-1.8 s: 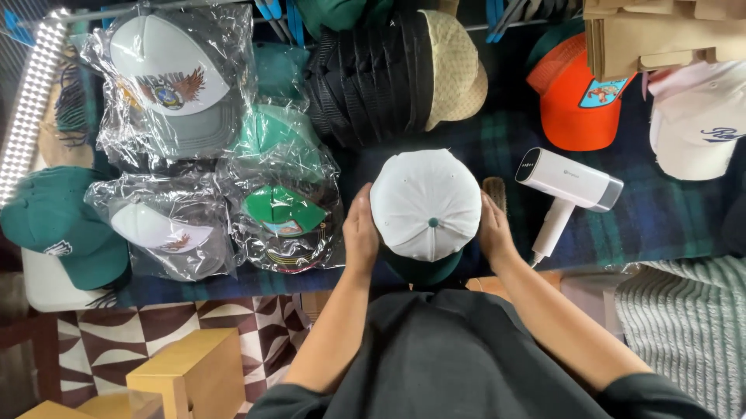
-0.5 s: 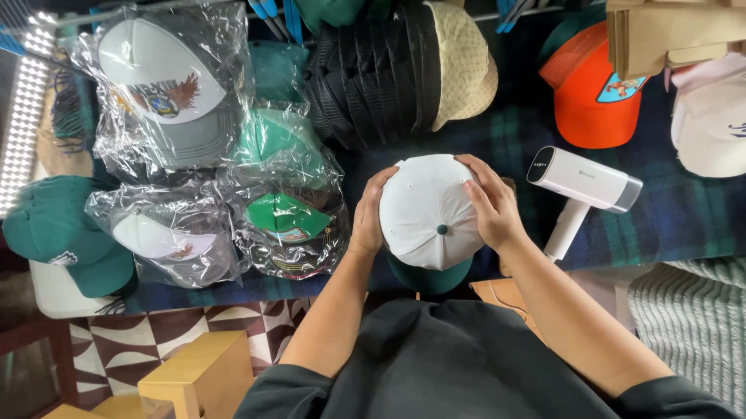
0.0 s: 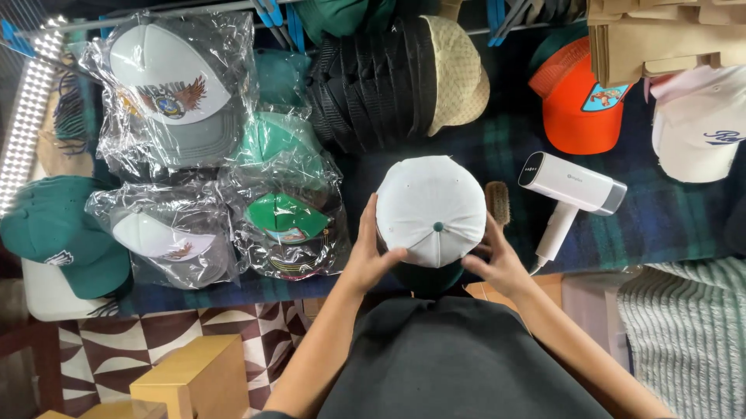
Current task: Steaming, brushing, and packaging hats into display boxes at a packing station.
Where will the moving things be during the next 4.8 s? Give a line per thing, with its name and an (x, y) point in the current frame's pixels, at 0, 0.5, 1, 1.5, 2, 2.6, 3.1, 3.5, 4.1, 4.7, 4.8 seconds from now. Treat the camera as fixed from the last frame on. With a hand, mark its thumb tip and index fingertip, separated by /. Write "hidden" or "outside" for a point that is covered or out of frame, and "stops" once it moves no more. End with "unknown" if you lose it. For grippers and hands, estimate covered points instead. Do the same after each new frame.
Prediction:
left hand: (411, 251)/(372, 195) (420, 266)/(373, 227) (378, 239)/(396, 238) (388, 259)/(412, 256) (399, 267)/(397, 277) (444, 266)/(369, 237) (442, 267)/(369, 238) (440, 274)/(367, 236) (408, 178)/(409, 159) (373, 220)/(378, 195) (386, 243)/(380, 219)
right hand: (459, 259)/(484, 206) (451, 257)/(458, 230) (460, 237)/(449, 230) (467, 244)/(444, 240) (448, 265)/(442, 256) (397, 152)/(398, 149) (383, 139)/(390, 153) (416, 133)/(408, 128) (455, 174)/(443, 155) (492, 190)/(472, 172) (490, 195)/(482, 178)

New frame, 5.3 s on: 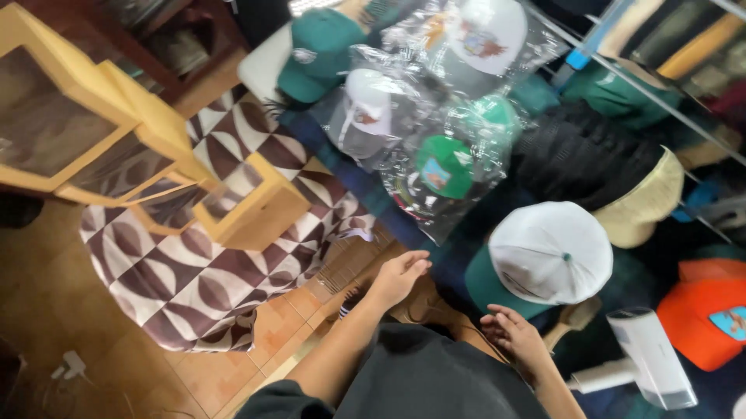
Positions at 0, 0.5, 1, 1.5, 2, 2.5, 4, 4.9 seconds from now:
cardboard display box with clear window: (252, 204) (252, 204) (252, 204) (267, 200) (262, 201) (266, 209) (268, 212) (240, 211)
left hand: (423, 262)/(429, 255) (230, 221)/(233, 210) (201, 225)/(186, 202) (206, 211)/(206, 199) (198, 198)/(213, 200) (194, 199)/(214, 206) (191, 215)/(204, 222) (239, 172)/(245, 166)
right hand: (498, 314)/(489, 308) (359, 235)/(355, 229) (295, 170)/(288, 155) (293, 174)/(289, 169) (258, 170)/(269, 143) (249, 180)/(249, 170) (272, 194)/(264, 170) (417, 256)/(418, 240)

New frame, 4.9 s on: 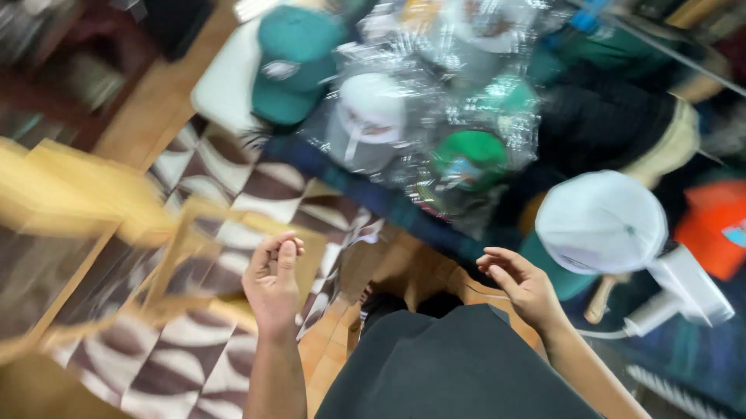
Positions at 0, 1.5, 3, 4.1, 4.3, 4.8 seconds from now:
white cap with green brim and eagle logo: (594, 230) (589, 230) (557, 323) (562, 260) (565, 259) (590, 258)
left hand: (287, 243)/(292, 234) (553, 212)/(544, 198) (517, 286)/(511, 277) (535, 216)/(532, 209) (533, 215)/(527, 205) (620, 243)/(550, 209)
right hand: (493, 270)/(486, 251) (623, 264)/(633, 242) (613, 347)/(605, 339) (617, 258)/(608, 255) (622, 260)/(614, 258) (635, 260)/(629, 261)

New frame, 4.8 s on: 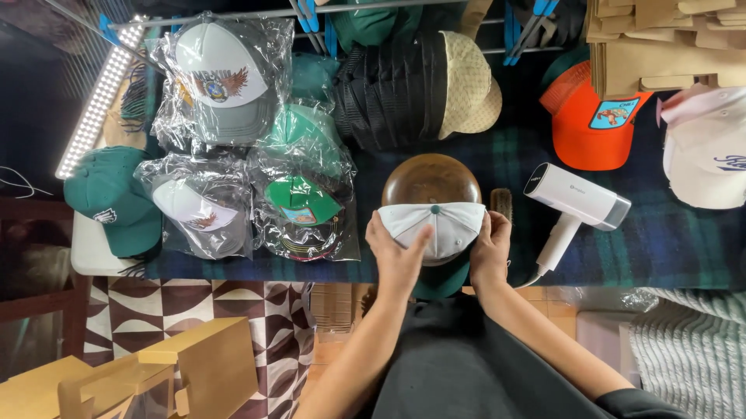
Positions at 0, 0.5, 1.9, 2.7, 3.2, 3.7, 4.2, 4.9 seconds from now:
white cap with green brim and eagle logo: (434, 242) (431, 240) (447, 270) (449, 250) (365, 279) (228, 374) (203, 348) (216, 337)
cardboard display box with clear window: (200, 368) (200, 368) (200, 368) (200, 368) (200, 368) (200, 368) (196, 356) (216, 336)
left hand: (432, 227)/(375, 215) (435, 221)/(372, 209) (370, 246)/(391, 239) (374, 237)/(412, 250) (287, 299)/(322, 281) outside/(172, 400) outside (198, 418)/(175, 414)
right hand: (487, 216)/(490, 215) (440, 212)/(485, 190) (503, 226)/(473, 228) (493, 203)/(469, 218) (393, 224)/(378, 242) (272, 327)/(265, 318) (195, 337)/(194, 328) (218, 344)/(219, 335)

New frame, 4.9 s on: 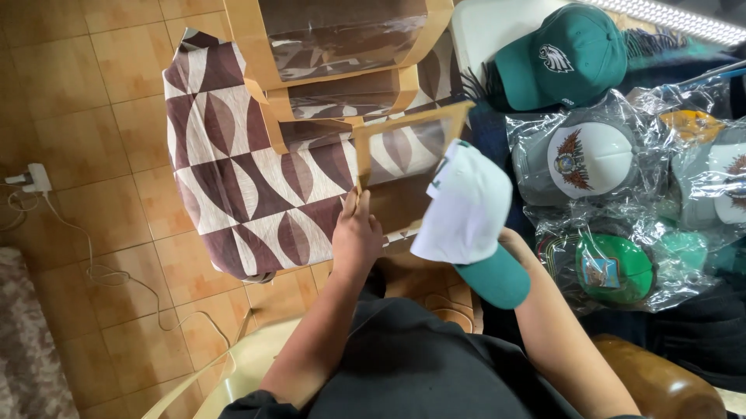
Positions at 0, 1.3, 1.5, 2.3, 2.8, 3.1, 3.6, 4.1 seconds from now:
white cap with green brim and eagle logo: (469, 221) (450, 238) (440, 235) (423, 221) (413, 211) (435, 207) (686, 288) outside
cardboard display box with clear window: (402, 180) (438, 206) (437, 206) (427, 207) (430, 208) (434, 215) (635, 286) outside
left hand: (371, 220)/(368, 194) (395, 214)/(388, 195) (385, 212)/(383, 194) (372, 231)/(387, 186) (382, 234)/(382, 196) (378, 238)/(377, 202) (587, 302)/(621, 256) outside
right hand: (470, 231)/(462, 219) (503, 246)/(493, 230) (494, 247)/(484, 233) (468, 230)/(465, 219) (427, 224)/(425, 213) (447, 239)/(436, 237) (659, 347)/(669, 338) outside

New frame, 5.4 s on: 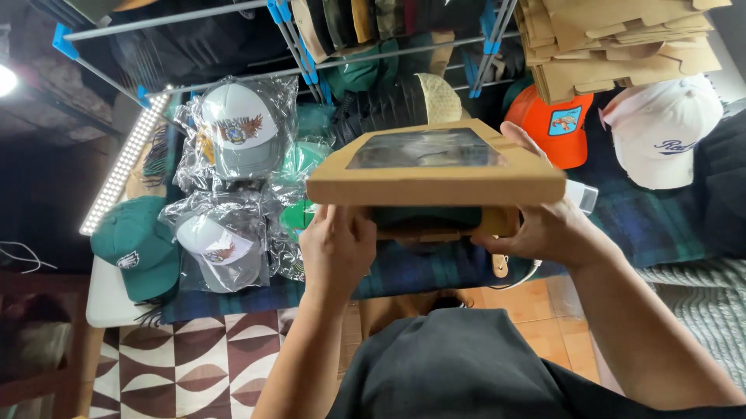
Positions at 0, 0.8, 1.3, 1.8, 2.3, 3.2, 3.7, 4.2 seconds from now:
white cap with green brim and eagle logo: (425, 204) (426, 214) (415, 210) (427, 200) (432, 205) (425, 184) stops
left hand: (352, 224)/(353, 196) (361, 233)/(364, 174) (363, 231)/(361, 168) (360, 235)/(356, 156) (375, 201)/(378, 155) (353, 226)/(363, 170) (368, 217)/(372, 187) (378, 233)/(377, 207)
right hand: (474, 231)/(491, 179) (486, 217)/(504, 195) (445, 240)/(433, 214) (536, 145)/(529, 142) (511, 156)/(527, 109) (518, 198)/(521, 179) (499, 200)/(503, 191) (491, 211)/(501, 198)

